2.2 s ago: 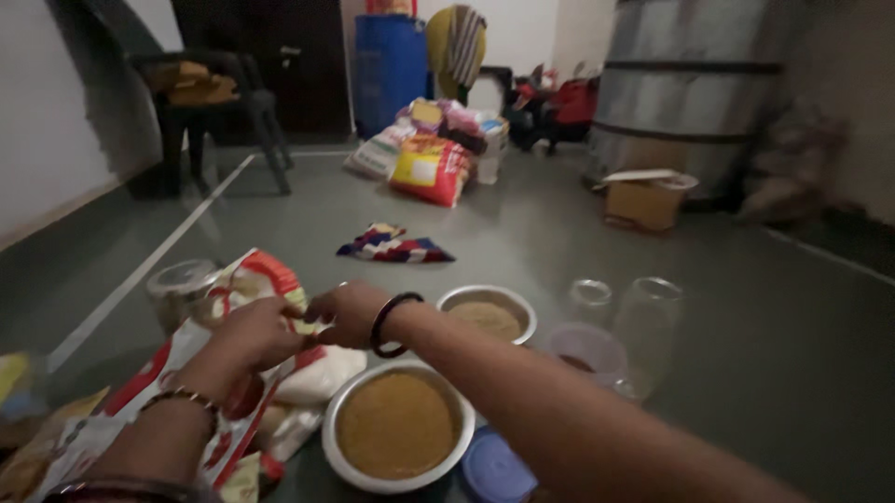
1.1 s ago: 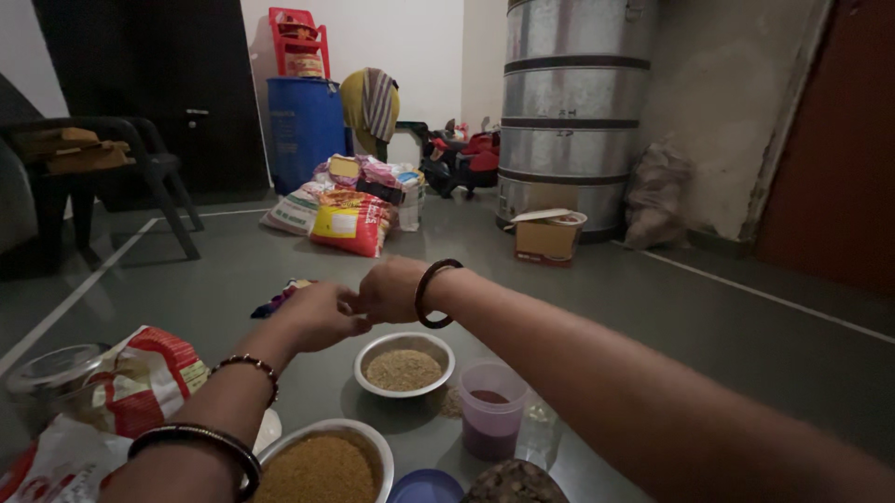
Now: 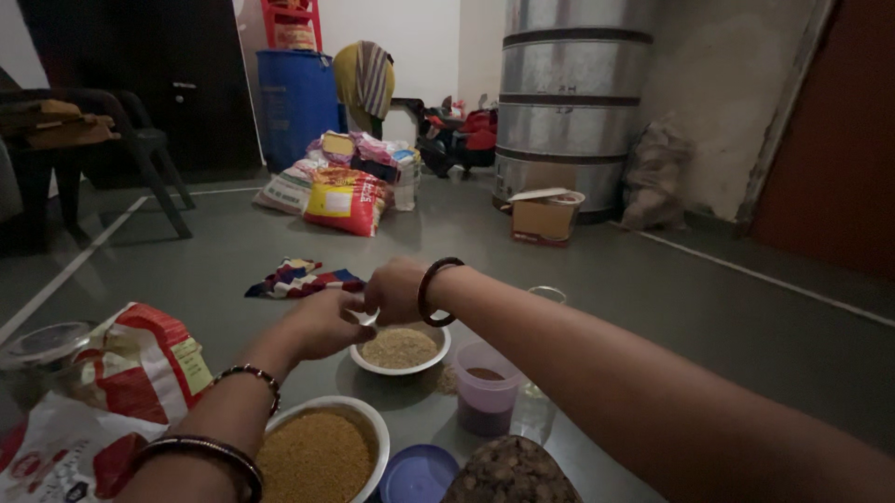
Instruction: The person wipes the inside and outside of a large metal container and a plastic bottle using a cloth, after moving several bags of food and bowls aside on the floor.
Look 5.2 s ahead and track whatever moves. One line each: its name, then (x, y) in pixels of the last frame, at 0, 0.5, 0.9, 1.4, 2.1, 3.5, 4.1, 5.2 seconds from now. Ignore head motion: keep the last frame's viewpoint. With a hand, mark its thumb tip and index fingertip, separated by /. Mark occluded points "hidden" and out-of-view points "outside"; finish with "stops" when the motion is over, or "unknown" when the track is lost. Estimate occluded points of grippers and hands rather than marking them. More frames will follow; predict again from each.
steel bowl of yellow-brown powder: (317, 454) (317, 454) (317, 454) (317, 454) (318, 455) (326, 395) stops
translucent pink tub of red powder: (487, 387) (487, 387) (487, 387) (487, 387) (487, 387) (487, 387) (487, 387) (517, 359)
left hand: (372, 337)/(366, 309) (353, 345)/(350, 319) (353, 352)/(346, 326) (376, 414)/(371, 392) outside/(339, 457) (335, 456)/(341, 426) (424, 417)/(425, 377) (466, 424)/(471, 354)
right hand: (382, 326)/(374, 316) (364, 335)/(353, 324) (361, 339)/(354, 329) (377, 407)/(376, 393) (369, 450)/(371, 410) (377, 412)/(389, 399) (433, 373)/(433, 355) (479, 381)/(487, 377)

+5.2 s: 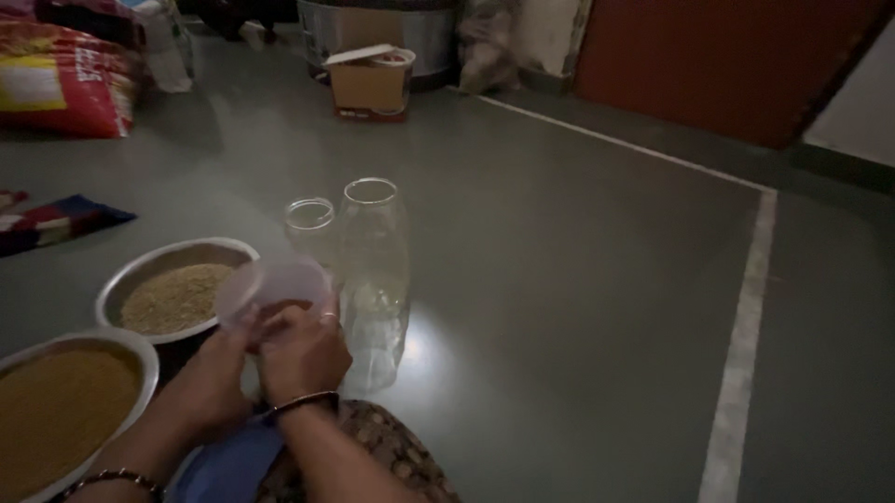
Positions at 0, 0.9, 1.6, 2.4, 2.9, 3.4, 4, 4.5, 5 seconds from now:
translucent pink tub of red powder: (277, 310) outside hidden hidden hidden hidden outside stops
large clear ribbed plastic jar: (375, 258) (375, 258) (375, 258) (375, 258) (380, 255) (254, 276) (8, 426) outside outside
left hand: (261, 391)/(254, 297) outside (144, 385)/(118, 319) (349, 286)/(332, 213) (354, 297)/(331, 225) (280, 296)/(227, 247) (46, 451)/(12, 409) outside outside
right hand: (260, 337)/(272, 328) outside (156, 366)/(139, 306) (363, 249)/(366, 182) (368, 242)/(390, 227) (243, 231)/(283, 209) outside outside outside

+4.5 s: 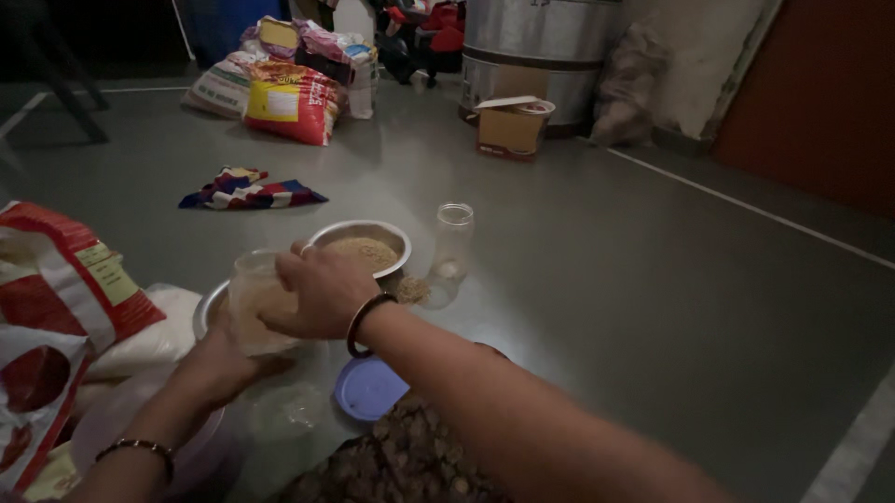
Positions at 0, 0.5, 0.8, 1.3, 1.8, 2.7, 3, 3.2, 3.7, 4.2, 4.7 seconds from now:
large clear ribbed plastic jar: (277, 344) (269, 363) (275, 381) (284, 361) stops
pink cloth: outside outside outside outside outside outside outside outside (352, 484) (423, 437) (419, 416)
left hand: (300, 359)/(253, 294) (274, 392)/(226, 337) (242, 389)/(221, 317) outside/(33, 467) outside/(38, 491) outside/(33, 497) outside outside (287, 465)/(281, 473) (384, 422)/(382, 408) (383, 432)/(385, 422)
right hand: (264, 321)/(292, 283) (256, 370)/(275, 324) (221, 376)/(216, 310) outside outside outside outside outside (355, 438)/(365, 461) (398, 387)/(393, 405) (407, 369)/(399, 377)

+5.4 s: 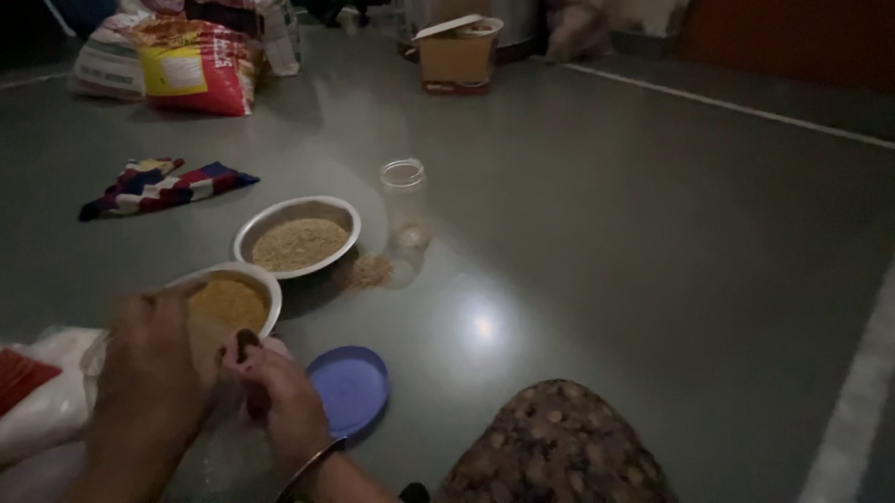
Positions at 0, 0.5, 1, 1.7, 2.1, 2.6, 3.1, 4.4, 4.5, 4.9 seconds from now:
large clear ribbed plastic jar: (210, 391) (168, 403) (180, 413) (194, 409) (196, 408) (196, 411) (190, 407) stops
pink cloth: (255, 366) (225, 365) (247, 388) (265, 377) (246, 360) (283, 388) (288, 393) (272, 387) (291, 407) (270, 372)
left hand: (225, 352)/(201, 293) (204, 336)/(140, 339) (196, 335)/(167, 369) (218, 339)/(190, 380) (203, 329)/(196, 378) (200, 332)/(190, 378) (196, 332)/(187, 379) (198, 337)/(188, 382) (204, 332)/(187, 374) (199, 334)/(186, 373)
right hand: (256, 370)/(245, 375) (242, 352)/(228, 358) (221, 392)/(209, 383) (250, 373)/(235, 343) (239, 357)/(223, 338) (241, 356)/(241, 328) (248, 378)/(247, 348) (225, 424)/(227, 357) (237, 418)/(253, 363) (234, 412)/(231, 355)

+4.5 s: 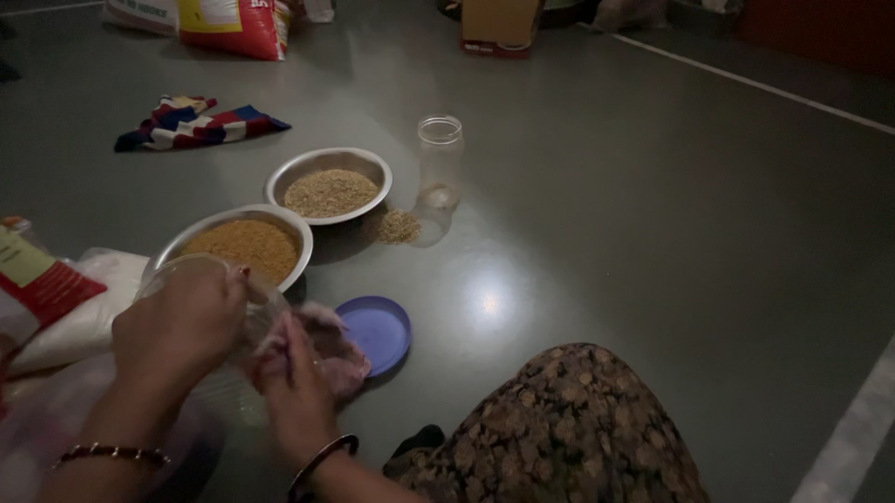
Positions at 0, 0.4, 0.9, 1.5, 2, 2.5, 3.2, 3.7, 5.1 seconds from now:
pink cloth: (319, 352) (303, 316) (269, 306) (296, 304) (329, 334) (280, 391) (289, 304) (280, 301) (304, 337)
left hand: (241, 270)/(222, 310) (236, 272)/(221, 309) (239, 282)/(220, 318) (219, 281)/(198, 316) (226, 281)/(208, 325) (225, 286)/(211, 329) (227, 281)/(213, 312) (227, 281)/(218, 324) (228, 240)/(213, 271)
right hand: (268, 357)/(284, 307) (267, 350)/(266, 295) (279, 297)/(299, 251) (261, 313)/(252, 278) (283, 341)/(300, 314) (272, 328)/(269, 299) (278, 315)/(262, 283) (269, 294)/(250, 264) (220, 379)/(283, 276)

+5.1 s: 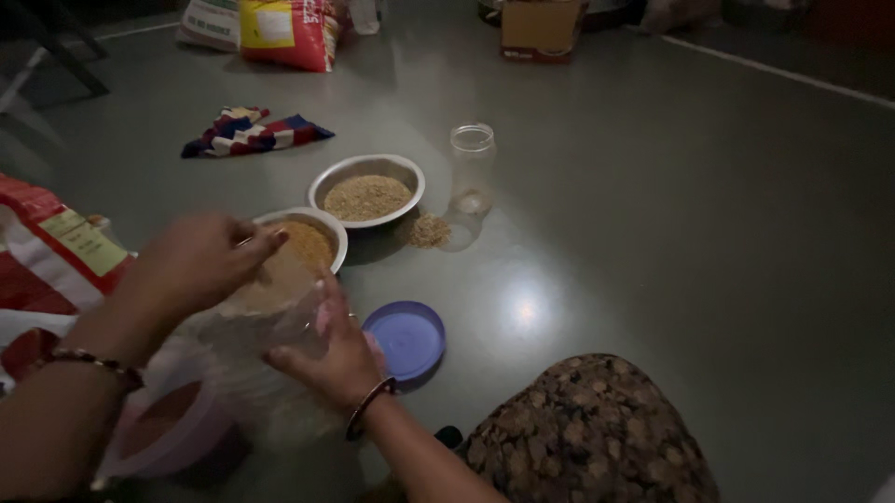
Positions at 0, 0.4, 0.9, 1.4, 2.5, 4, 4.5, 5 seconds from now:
large clear ribbed plastic jar: (273, 342) (268, 328) (165, 314) outside outside outside outside outside
pink cloth: (343, 333) (339, 311) (139, 340) outside hidden outside hidden outside
left hand: (278, 240)/(264, 268) (222, 291)/(236, 282) (117, 267)/(133, 265) outside unknown
right hand: (268, 367)/(325, 275) (302, 283)/(289, 267) (231, 276)/(229, 258) outside unknown

